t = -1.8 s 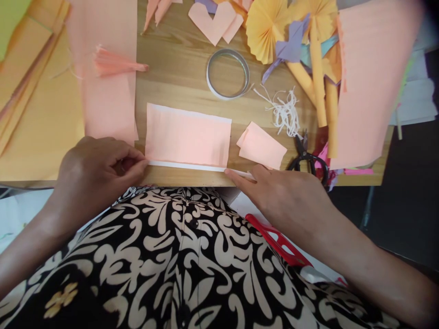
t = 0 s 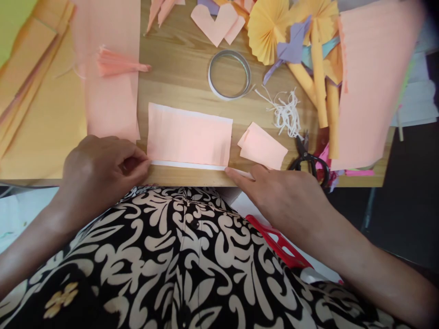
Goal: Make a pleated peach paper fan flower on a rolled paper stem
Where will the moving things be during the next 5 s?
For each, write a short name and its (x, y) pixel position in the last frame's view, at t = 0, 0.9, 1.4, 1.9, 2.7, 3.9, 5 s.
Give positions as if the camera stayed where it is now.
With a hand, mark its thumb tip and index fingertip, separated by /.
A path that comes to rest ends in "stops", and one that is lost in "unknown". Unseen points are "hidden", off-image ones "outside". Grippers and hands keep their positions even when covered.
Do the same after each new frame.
peach paper rectangle with taped edges: (189, 136) (189, 136) (189, 136) (189, 136) (189, 136) (185, 161) hidden
thin roll of double-sided tape: hidden hidden hidden hidden hidden (284, 121) (250, 125)
black scissors: (307, 158) (307, 158) (307, 158) (307, 158) (307, 158) (307, 158) (334, 178)
left hand: (149, 158)/(138, 170) (147, 158)/(137, 170) (138, 160)/(129, 171) (168, 180)/(167, 184) (149, 203)/(162, 170) (229, 124)/(237, 121) unknown
right hand: (259, 181)/(229, 171) (259, 181)/(234, 172) (258, 180)/(231, 170) (255, 179)/(232, 171) (254, 180)/(233, 172) (306, 76)/(280, 56) (327, 189)/(332, 168)

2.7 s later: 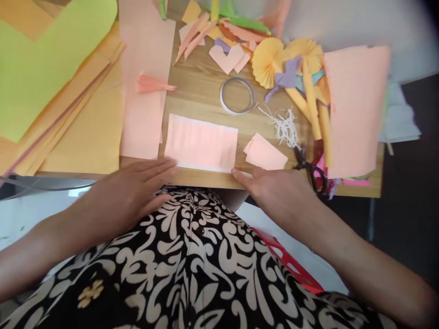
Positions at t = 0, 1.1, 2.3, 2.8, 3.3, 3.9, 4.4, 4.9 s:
peach paper rectangle with taped edges: (201, 143) (202, 159) hidden (210, 159) (219, 167) (219, 167) (210, 165) (208, 162)
thin roll of double-sided tape: hidden (283, 132) (254, 135) stops
black scissors: (306, 166) (306, 166) (335, 185) (336, 186) (337, 185) (365, 184) (315, 178) (276, 169)
bunch of white strings: (286, 127) (286, 127) (286, 127) (286, 127) (305, 140) (283, 119) stops
left hand: (169, 196)/(179, 169) (242, 130)/(246, 130) unknown
right hand: (259, 182)/(240, 176) (299, 98)/(279, 83) (325, 194)/(329, 176) (321, 191)/(319, 171) (321, 190)/(319, 170) (403, 198)/(329, 158) (334, 182)/(290, 162) (274, 164)/(253, 157)

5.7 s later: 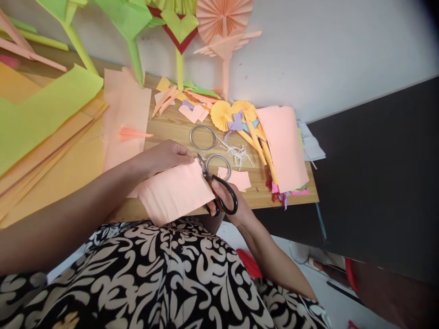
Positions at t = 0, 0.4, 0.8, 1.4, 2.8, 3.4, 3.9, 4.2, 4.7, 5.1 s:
peach paper rectangle with taped edges: (176, 191) (174, 190) (170, 195) (172, 198) (172, 198) (172, 198) (172, 198) (168, 194) (162, 190) (186, 165)
thin roll of double-sided tape: (218, 168) (218, 168) (218, 168) (220, 166) (227, 172) (289, 151) (278, 154) stops
black scissors: (215, 186) (211, 185) (217, 184) (227, 188) (268, 196) stops
left hand: (197, 163)/(192, 167) (195, 161)/(190, 166) (194, 164)/(187, 171) (208, 160)/(208, 161) (213, 166)/(205, 170) (200, 197)/(217, 174) (149, 214)/(164, 204) (142, 219)/(152, 217) (129, 204)/(139, 202) (132, 206)/(139, 204)
right hand: (211, 180)/(211, 199) (206, 184)/(203, 192) (216, 177)/(204, 176) (233, 180)/(211, 176) (246, 181)/(234, 168) (281, 159)/(275, 150) (236, 172)/(229, 164) (197, 167)/(191, 163) (195, 179)/(196, 182) (228, 165)/(223, 160)

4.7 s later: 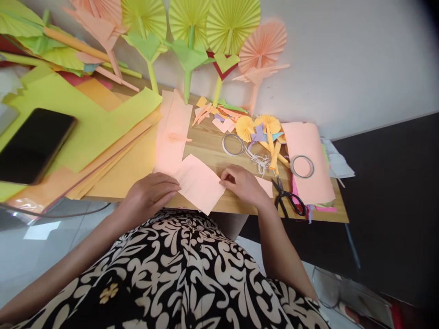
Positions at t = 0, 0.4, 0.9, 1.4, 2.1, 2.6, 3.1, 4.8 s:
peach paper rectangle with taped edges: (200, 184) (232, 160) (206, 169) (218, 169) (218, 169) (205, 176) (205, 191) (205, 191)
wider roll of white double-sided tape: (233, 145) (233, 145) (233, 145) (233, 145) (233, 145) (233, 145) (233, 145) (273, 145)
small folded peach paper: (265, 187) (265, 187) (265, 187) (253, 183) (254, 189) (262, 194) stops
left hand: (175, 191)/(180, 191) (175, 194)/(179, 194) (171, 192)/(180, 193) (188, 185)/(193, 183) (195, 184)/(204, 181) (198, 158)/(202, 155) (202, 159)/(197, 165) (231, 132)/(233, 137)
right hand: (223, 181)/(224, 183) (259, 168)/(254, 163) (218, 203)/(215, 192) (255, 187)/(251, 174) (253, 181)/(250, 169) (209, 162)/(208, 158) (220, 160)/(216, 160) (284, 152)/(282, 153)

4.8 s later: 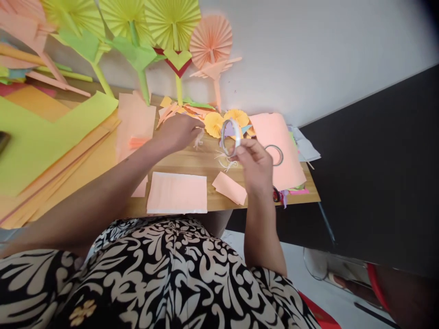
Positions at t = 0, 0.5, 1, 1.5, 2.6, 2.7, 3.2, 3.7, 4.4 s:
wider roll of white double-sided tape: (230, 138) (269, 127) (316, 138) (326, 142) (212, 147) stops
left hand: (195, 129)/(200, 135) (250, 139)/(243, 147) (287, 122)/(287, 127) (254, 128)/(263, 127) (156, 202)/(168, 200) (155, 202)/(167, 201) (157, 198)/(167, 192) (160, 189)/(166, 183) (177, 170)/(177, 171)
right hand: (238, 144)/(240, 144) (273, 140)/(271, 138) (322, 155)/(319, 156) (331, 162)/(329, 163) (239, 167)/(235, 169) (236, 171)/(231, 171) (187, 187)/(183, 173) (204, 182)/(200, 175) (191, 177)/(191, 178)

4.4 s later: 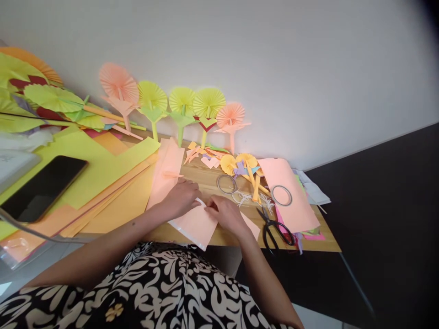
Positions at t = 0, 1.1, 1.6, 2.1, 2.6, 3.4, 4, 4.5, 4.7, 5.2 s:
peach paper rectangle with taped edges: (195, 222) (201, 205) (201, 203) (195, 198) (193, 203) (196, 200) (198, 204) (203, 207) (198, 200) (208, 191)
white tape backing strip: hidden (204, 188) (204, 185) (194, 182) (189, 185) (197, 182) (321, 277) hidden hidden hidden
left hand: (197, 201)/(196, 202) (191, 185)/(183, 190) (184, 181)/(181, 187) (184, 183)/(180, 188) (188, 186)/(187, 190) (187, 185)/(183, 190) (182, 188)/(181, 191) (184, 191)/(178, 193) (180, 184)/(175, 187) (182, 202)/(176, 210)
right hand: (208, 208)/(208, 210) (220, 196)/(222, 201) (223, 193)/(219, 194) (205, 188)/(200, 186) (191, 187)/(188, 188) (202, 182)/(198, 185) (336, 287)/(334, 288) (228, 224)/(239, 198) (214, 212)/(221, 193) (222, 206)/(231, 187)

